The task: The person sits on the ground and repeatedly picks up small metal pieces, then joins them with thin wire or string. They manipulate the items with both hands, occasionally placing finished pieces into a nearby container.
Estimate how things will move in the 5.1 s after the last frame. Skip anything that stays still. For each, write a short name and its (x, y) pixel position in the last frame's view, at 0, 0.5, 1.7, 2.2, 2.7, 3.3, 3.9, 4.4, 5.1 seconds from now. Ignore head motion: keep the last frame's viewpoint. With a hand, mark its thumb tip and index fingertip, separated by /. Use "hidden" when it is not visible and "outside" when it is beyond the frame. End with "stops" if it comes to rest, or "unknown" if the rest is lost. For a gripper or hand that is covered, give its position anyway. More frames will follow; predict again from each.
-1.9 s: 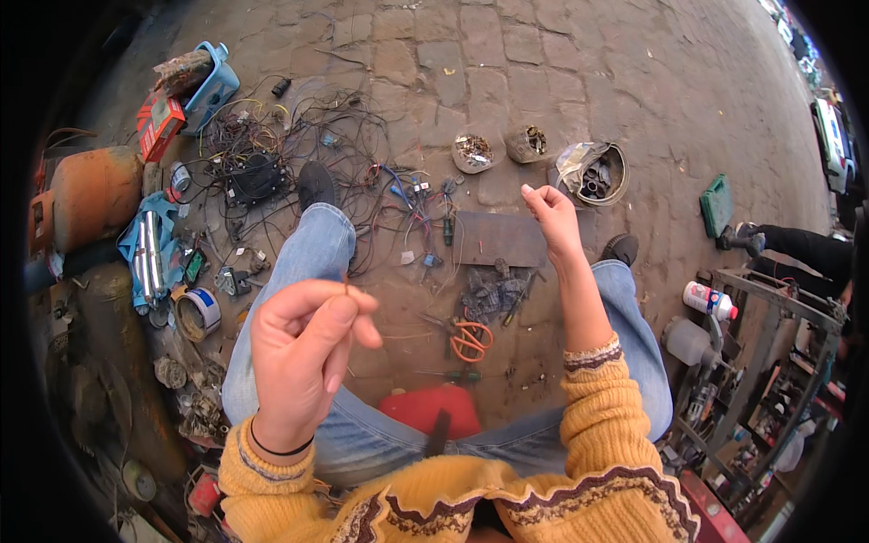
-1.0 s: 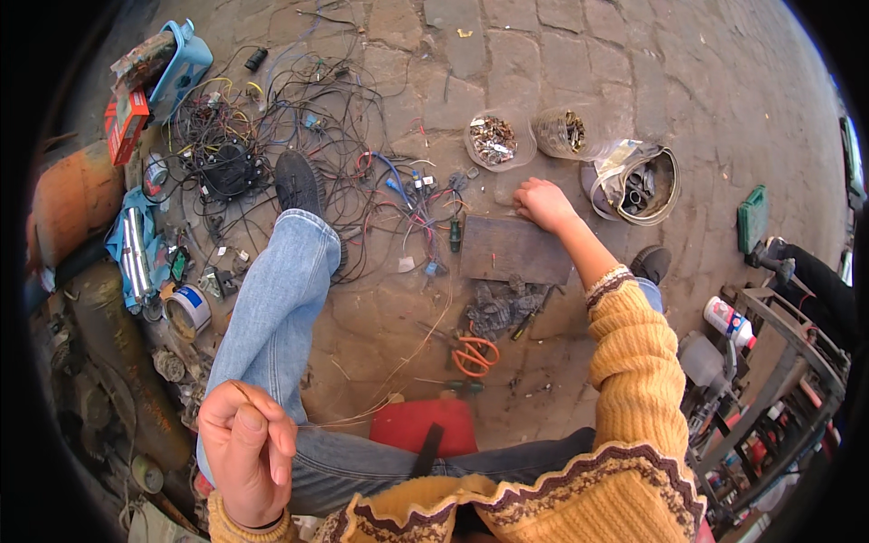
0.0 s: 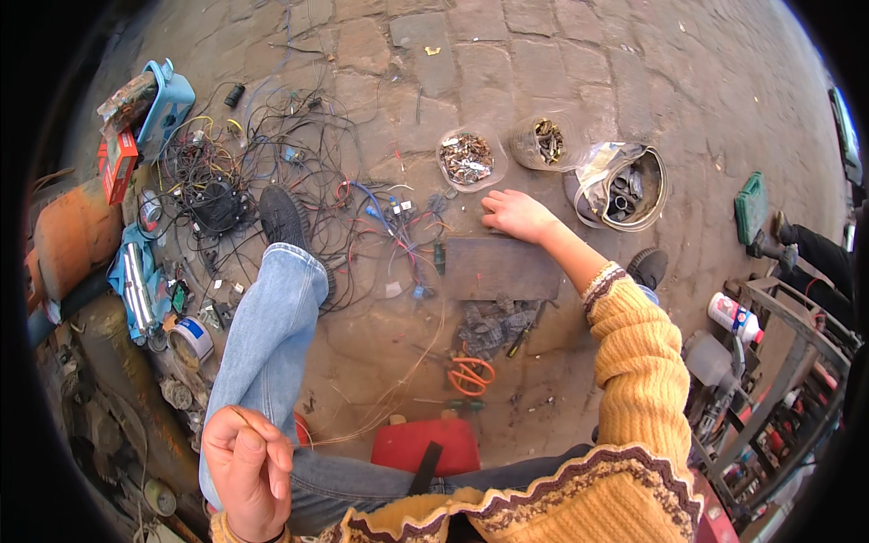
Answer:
bundle of thin copper wire strands: (364, 426) (362, 421) (504, 416) (547, 437) (552, 437) (559, 434) (542, 438) (309, 453) (329, 423)
left hand: (240, 419)/(259, 434) (239, 421)/(257, 434) (487, 450)/(496, 429) (540, 432)/(543, 419) (546, 440)/(548, 430) (548, 449)/(552, 429) (539, 441)/(549, 427) (274, 458)/(284, 433) (235, 461)/(245, 460)
right hand: (498, 226)/(497, 224) (519, 224)/(519, 218) (548, 419)/(553, 407) (580, 438)/(590, 426) (598, 453)/(616, 421) (575, 430)/(575, 416) (556, 453)/(565, 439) (528, 295)/(544, 288) (484, 213)/(486, 202)

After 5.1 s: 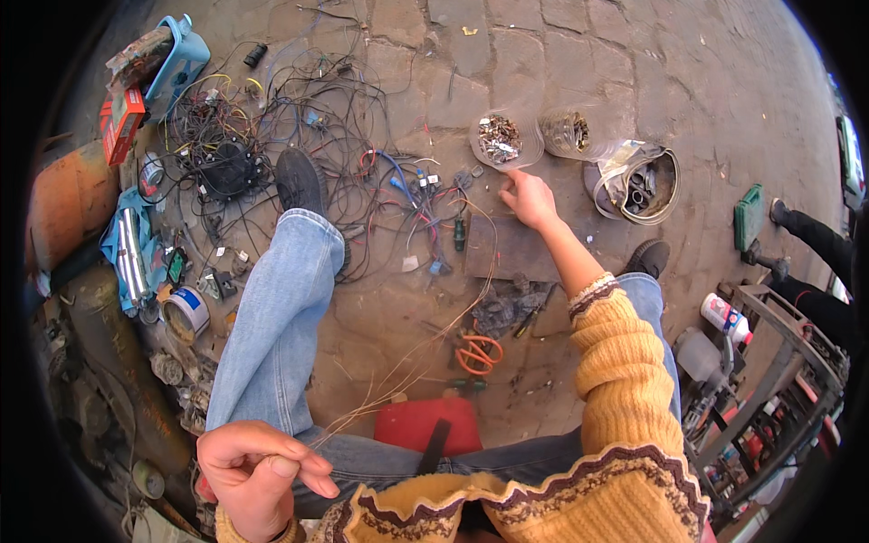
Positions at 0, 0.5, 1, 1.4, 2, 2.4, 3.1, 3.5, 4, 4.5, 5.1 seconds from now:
bundle of thin copper wire strands: (380, 396) (379, 393) (382, 422) (365, 433) (491, 414) (528, 407) (535, 389) (474, 398) (457, 388) (476, 403) (573, 408)
left hand: (272, 448)/(279, 444) (279, 442)/(283, 440) (324, 460)/(334, 456) (311, 440)/(328, 434) (473, 417)/(489, 391) (514, 412)/(528, 390) (529, 424)/(549, 405) (433, 413)/(452, 374) (386, 409)/(402, 371) (421, 419)/(439, 382) (566, 419)/(573, 392)
right hand: (504, 194)/(506, 184) (496, 201)/(497, 192) (484, 204)/(496, 200) (503, 200)/(509, 200) (501, 431)/(494, 435) (533, 414)/(533, 429) (552, 384)/(544, 380) (530, 264)/(531, 262) (514, 254)/(526, 249) (535, 244)/(536, 246) (579, 420)/(587, 406)

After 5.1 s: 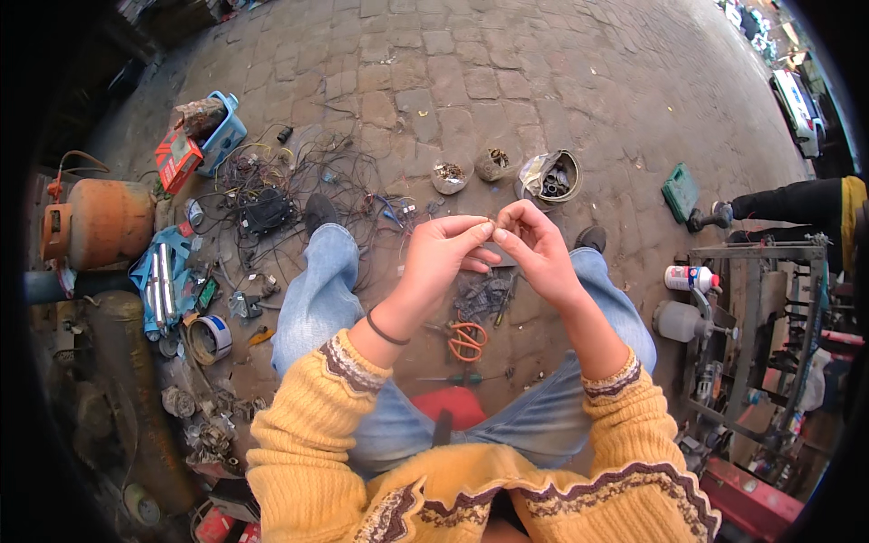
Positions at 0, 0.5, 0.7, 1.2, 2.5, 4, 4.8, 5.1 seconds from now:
bundle of thin copper wire strands: (492, 227) (498, 232) (499, 237) (503, 246) (508, 227) (481, 222) (403, 221) (313, 198)
left hand: (486, 225)/(492, 226) (492, 230)/(501, 234) (495, 238)/(502, 239) (500, 249)/(506, 253) (505, 238)/(507, 239) (477, 235)/(475, 230) (385, 169)/(391, 164) (270, 172)/(280, 160)
right hand: (499, 233)/(501, 227) (504, 233)/(506, 228) (503, 238)/(507, 233) (507, 247)/(507, 235) (516, 223)/(517, 227) (491, 219)/(489, 220) (434, 289)/(429, 298) (410, 346)/(407, 353)

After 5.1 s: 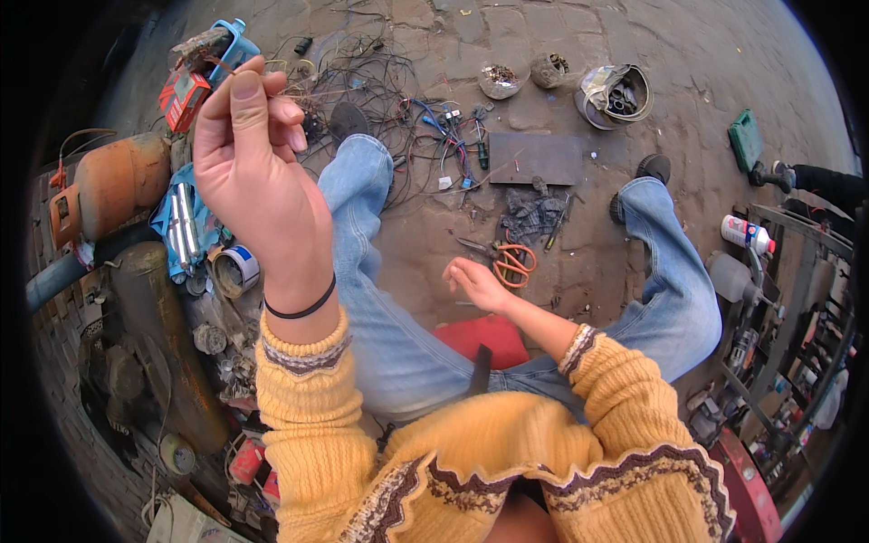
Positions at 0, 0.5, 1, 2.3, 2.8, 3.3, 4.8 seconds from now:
bundle of thin copper wire strands: (310, 106) (316, 125) (354, 129) (360, 131) (365, 128) (422, 78) (582, 115)
left hand: (240, 82)/(258, 63) (251, 113)/(266, 98) (295, 111)/(312, 105) (313, 112)/(329, 109) (321, 109)/(335, 105) (399, 78)/(410, 78) (567, 108)/(573, 109)
right hand: (451, 271)/(447, 279) (519, 203)/(524, 198) (520, 169)/(526, 167) (537, 174)/(543, 173) (535, 174)/(538, 173) (583, 104)/(579, 108) (610, 136)/(609, 120)

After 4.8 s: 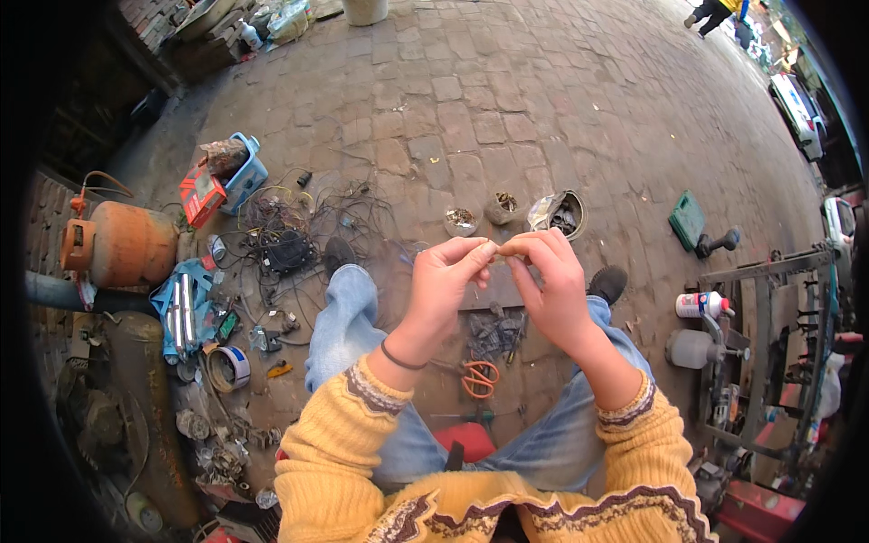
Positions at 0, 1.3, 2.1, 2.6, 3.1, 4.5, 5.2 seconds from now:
bundle of thin copper wire strands: (497, 250) (507, 270) (510, 261) (514, 270) (504, 264) (494, 321) (483, 314)
left hand: (488, 247)/(495, 246) (503, 272)/(507, 272) (506, 268)/(509, 271) (509, 277)/(517, 276) (500, 273)/(505, 275) (483, 330)/(480, 329) (482, 314)/(477, 322)
right hand: (516, 260)/(511, 250) (513, 278)/(510, 265) (514, 265)/(514, 259) (523, 264)/(524, 239) (513, 268)/(522, 245) (499, 316)/(493, 335) (514, 313)/(502, 303)

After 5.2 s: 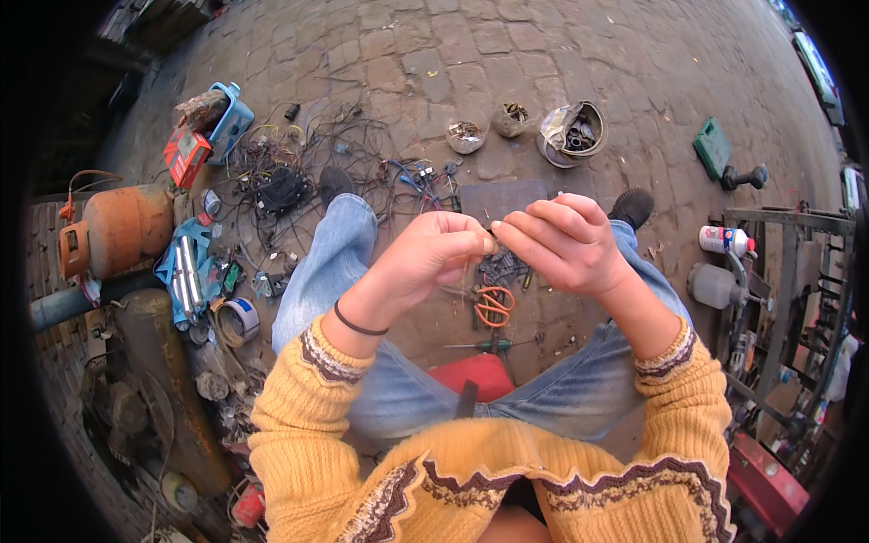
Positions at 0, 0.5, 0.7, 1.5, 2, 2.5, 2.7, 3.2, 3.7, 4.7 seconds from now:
bundle of thin copper wire strands: (489, 242) (505, 249) (506, 246) (498, 238) (509, 249) (490, 235) (493, 263) (497, 291) (499, 292) (508, 264)
left hand: (488, 242)/(483, 250) (495, 260)/(486, 254) (493, 256)/(490, 250) (493, 241)/(487, 247) (492, 257)/(495, 251) (489, 240)/(485, 245) (495, 261)/(487, 268) (489, 304)/(486, 298) (500, 297)/(499, 301) (487, 273)/(501, 255)
right hand: (527, 240)/(512, 227) (518, 253)/(518, 261) (517, 244)/(511, 257) (528, 239)/(517, 228) (514, 251)/(510, 253) (516, 247)/(510, 226) (515, 265)/(518, 257) (497, 301)/(502, 307) (530, 303)/(519, 291) (517, 276)/(520, 279)

